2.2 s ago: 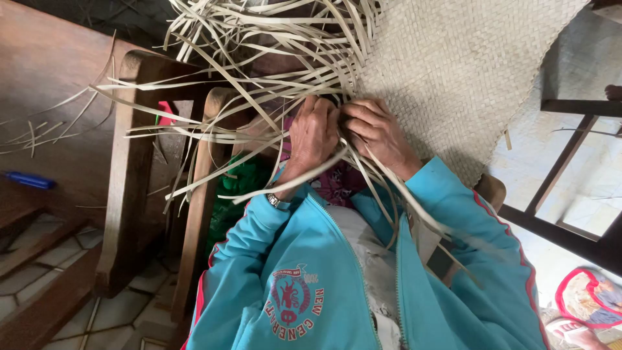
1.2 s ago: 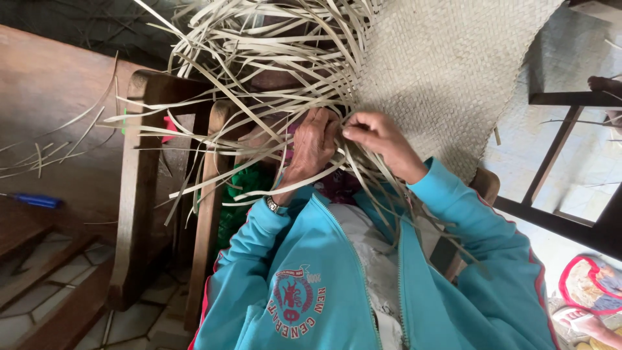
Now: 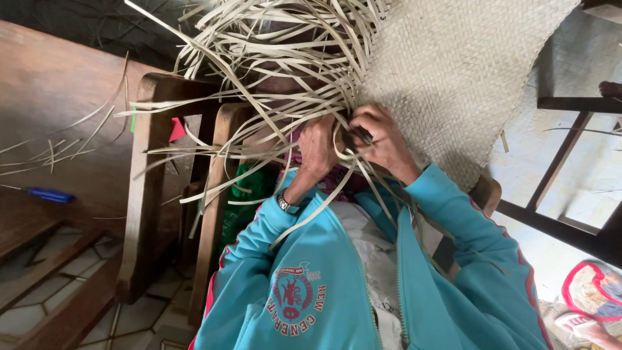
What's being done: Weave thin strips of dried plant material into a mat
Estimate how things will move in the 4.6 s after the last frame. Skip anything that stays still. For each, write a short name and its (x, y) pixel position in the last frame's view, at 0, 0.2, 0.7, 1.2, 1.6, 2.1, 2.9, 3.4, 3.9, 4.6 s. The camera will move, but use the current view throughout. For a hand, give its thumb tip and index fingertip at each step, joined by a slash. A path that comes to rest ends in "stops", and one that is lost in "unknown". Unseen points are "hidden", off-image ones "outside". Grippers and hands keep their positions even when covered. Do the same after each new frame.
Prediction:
bunch of dried plant strips: (332, 109) (333, 108) (336, 106) (334, 106) (338, 104) (337, 102) (340, 99) stops
left hand: (335, 130)/(334, 131) (342, 131)/(335, 130) (343, 124)/(339, 124) (349, 124)/(342, 125) (350, 132)/(343, 123) (347, 124)/(343, 125) (351, 118)/(344, 117) (345, 130)/(343, 122) (354, 121)/(345, 119) (352, 114)/(342, 116)
right hand: (351, 137)/(352, 129) (349, 139)/(355, 137) (356, 133)/(359, 129) (358, 136)/(354, 138) (371, 98)/(371, 111) (360, 125)/(359, 118) (363, 128)/(364, 125) (358, 97)/(355, 106) (386, 84)/(376, 100) (376, 131)/(382, 133)

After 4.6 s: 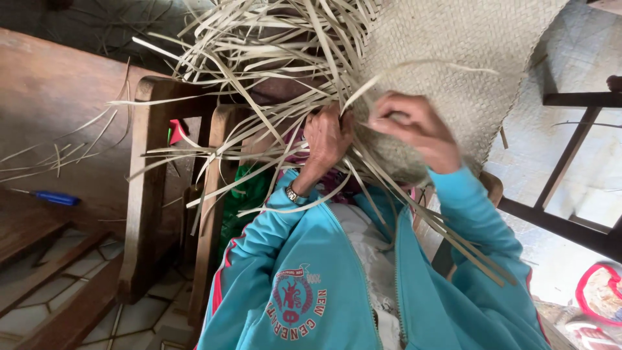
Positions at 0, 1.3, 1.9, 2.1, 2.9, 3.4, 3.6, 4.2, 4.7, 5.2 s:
left hand: (349, 116)/(340, 118) (346, 121)/(341, 112) (352, 116)/(343, 112) (349, 112)/(341, 116) (335, 120)/(321, 128) (330, 122)/(326, 119) (328, 122)/(325, 123) (328, 125)/(328, 117) (326, 122)/(333, 119) (332, 120)/(328, 123)
right hand: (370, 131)/(376, 133) (345, 113)/(350, 98) (349, 117)/(357, 110) (354, 120)/(360, 121) (367, 99)/(366, 96) (368, 99)/(365, 98) (367, 99)/(364, 99) (355, 113)/(350, 109) (339, 124)/(337, 124) (345, 126)/(343, 130)

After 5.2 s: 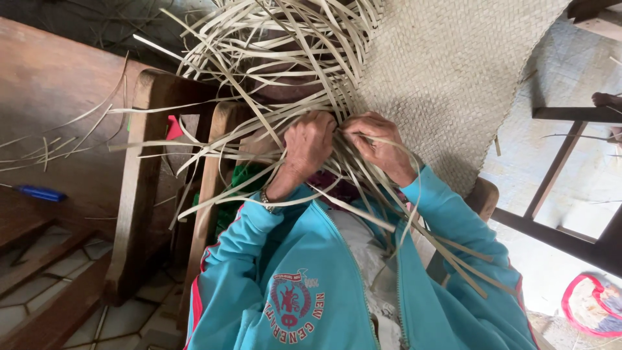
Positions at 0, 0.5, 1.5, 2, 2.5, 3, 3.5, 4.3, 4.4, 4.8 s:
left hand: (332, 127)/(328, 130) (338, 130)/(334, 128) (338, 133)/(340, 130) (343, 132)/(337, 130) (338, 127)/(340, 127) (343, 123)/(339, 124) (346, 129)/(343, 126) (345, 127)/(342, 126) (345, 124)/(341, 126) (349, 124)/(346, 123)
right hand: (347, 132)/(345, 136) (357, 140)/(353, 139) (348, 136)/(343, 140) (369, 88)/(347, 97) (344, 128)/(346, 127) (363, 141)/(363, 134) (355, 120)/(353, 121) (356, 138)/(357, 130) (352, 137)/(354, 132) (364, 130)/(374, 147)

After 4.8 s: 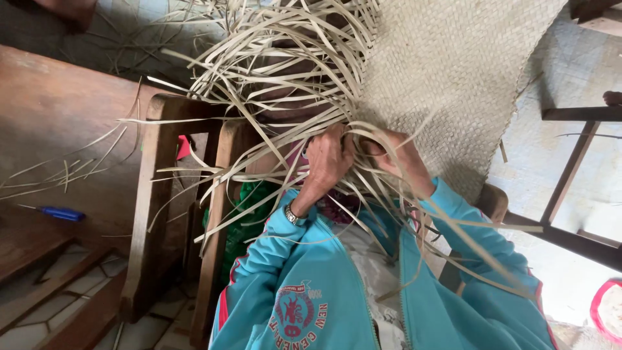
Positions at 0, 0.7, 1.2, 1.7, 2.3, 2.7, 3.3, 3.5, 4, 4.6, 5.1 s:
left hand: (349, 139)/(346, 139) (353, 140)/(346, 141) (349, 136)/(345, 138) (351, 136)/(345, 132) (352, 134)/(345, 134) (354, 133)/(344, 133) (347, 131)/(339, 136) (352, 121)/(339, 132) (352, 127)/(335, 139) (336, 137)/(329, 143) (329, 142)/(329, 142)
right hand: (363, 146)/(374, 161) (359, 111)/(356, 116) (359, 140)/(360, 128) (387, 123)/(366, 167) (354, 123)/(351, 117) (356, 122)/(354, 116) (364, 134)/(369, 129) (437, 114)/(433, 121) (377, 154)/(366, 118) (369, 133)/(357, 124) (367, 129)/(354, 126)

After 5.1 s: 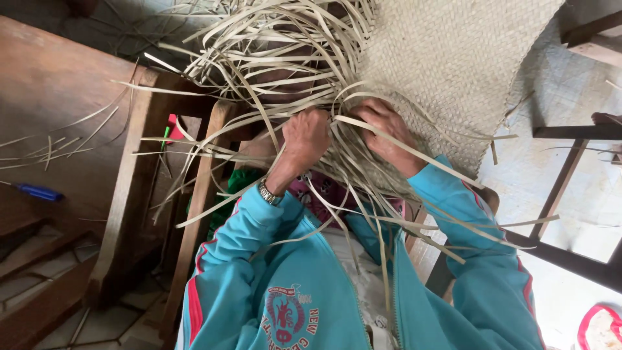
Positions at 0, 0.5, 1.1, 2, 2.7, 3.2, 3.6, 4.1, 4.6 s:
left hand: (322, 133)/(322, 133) (321, 139)/(321, 128) (325, 128)/(329, 124) (332, 130)/(332, 126) (338, 133)/(331, 132) (336, 126)/(335, 128) (339, 126)/(334, 127) (343, 134)/(339, 128) (339, 128)/(338, 121)
right hand: (360, 118)/(347, 113) (334, 126)/(321, 110) (337, 136)/(335, 140) (339, 143)/(339, 148) (344, 108)/(345, 115) (350, 128)/(343, 131) (359, 151)/(357, 141) (346, 111)/(345, 114) (349, 113)/(345, 109)

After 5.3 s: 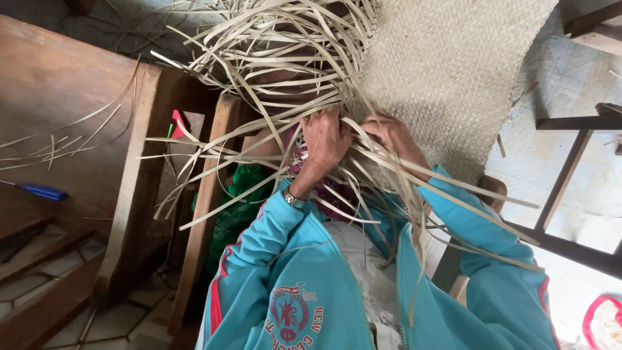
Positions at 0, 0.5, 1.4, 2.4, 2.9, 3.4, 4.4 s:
left hand: (342, 131)/(338, 124) (343, 133)/(343, 121) (344, 133)/(348, 121) (348, 115)/(341, 117) (350, 118)/(340, 111) (348, 124)/(337, 115) (352, 109)/(337, 117)
right hand: (360, 140)/(365, 136) (359, 126)/(359, 131) (352, 110)/(351, 101) (481, 133)/(475, 114) (354, 111)/(350, 102) (357, 115)/(352, 107) (403, 153)/(409, 154)

